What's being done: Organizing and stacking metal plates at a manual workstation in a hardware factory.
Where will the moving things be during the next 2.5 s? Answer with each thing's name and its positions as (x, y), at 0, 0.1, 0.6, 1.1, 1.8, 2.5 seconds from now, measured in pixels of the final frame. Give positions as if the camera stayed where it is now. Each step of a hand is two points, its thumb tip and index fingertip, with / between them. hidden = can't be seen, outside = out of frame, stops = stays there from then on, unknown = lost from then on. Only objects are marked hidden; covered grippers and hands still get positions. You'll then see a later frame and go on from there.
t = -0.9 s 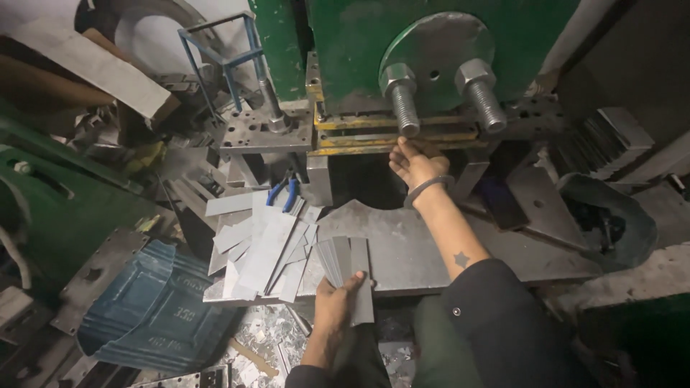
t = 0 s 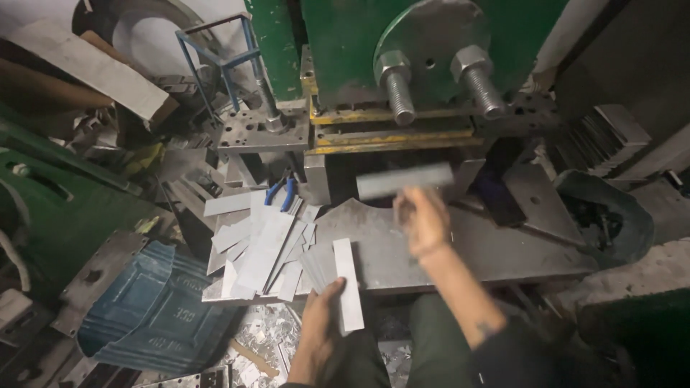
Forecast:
fanned stack of metal plates: (327, 276) (322, 274) (330, 246) (331, 253) stops
grey rectangular metal plate: (404, 180) (413, 231) (391, 248) stops
grey rectangular metal plate: (347, 283) (345, 280) (380, 209) (390, 138) stops
left hand: (346, 284)/(340, 277) (341, 284)/(338, 274) (341, 255)/(341, 250) (341, 256)/(335, 253) (340, 263)/(341, 247) (347, 260)/(338, 256)
right hand: (407, 191)/(408, 190) (406, 227)/(403, 232) (388, 212)/(390, 209) (399, 143)/(409, 144) (401, 139)/(404, 141) (402, 138)/(406, 141)

